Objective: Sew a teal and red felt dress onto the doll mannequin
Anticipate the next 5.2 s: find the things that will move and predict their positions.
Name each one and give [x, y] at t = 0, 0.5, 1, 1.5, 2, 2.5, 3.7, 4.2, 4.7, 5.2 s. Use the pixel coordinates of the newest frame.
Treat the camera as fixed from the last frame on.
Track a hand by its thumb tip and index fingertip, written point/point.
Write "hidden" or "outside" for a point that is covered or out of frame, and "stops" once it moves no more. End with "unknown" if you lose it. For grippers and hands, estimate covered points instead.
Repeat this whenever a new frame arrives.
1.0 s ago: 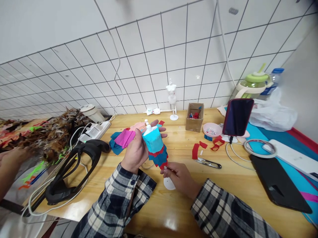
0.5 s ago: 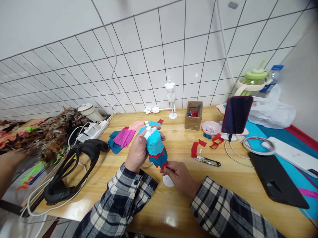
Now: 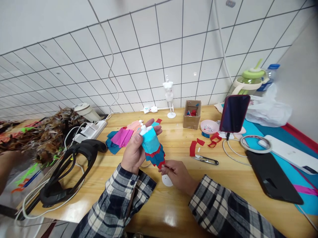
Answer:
doll mannequin in teal and red felt dress: [154, 149] [157, 147] [157, 147] [159, 146] [157, 146] [159, 142] [174, 123] stops
red felt scrap with cut-out holes: [214, 140] [214, 140] [214, 140] [214, 140] [214, 140] [214, 140] [214, 140] [214, 140] [215, 137] [201, 146]
left hand: [139, 132]/[151, 121] [149, 140]/[158, 127] [141, 134]/[153, 123] [137, 136]/[152, 122] [147, 140]/[149, 123] [151, 135]/[152, 120] [150, 157]/[152, 153] [152, 156]/[152, 153] [150, 157]/[150, 150] [151, 155]/[150, 149]
right hand: [163, 168]/[159, 172] [163, 167]/[159, 172] [164, 168]/[160, 172] [164, 167]/[159, 168] [164, 166]/[159, 168] [164, 163]/[162, 162] [174, 134]/[173, 131] [220, 140]/[215, 136] [215, 142]/[212, 140] [205, 143]/[201, 142]

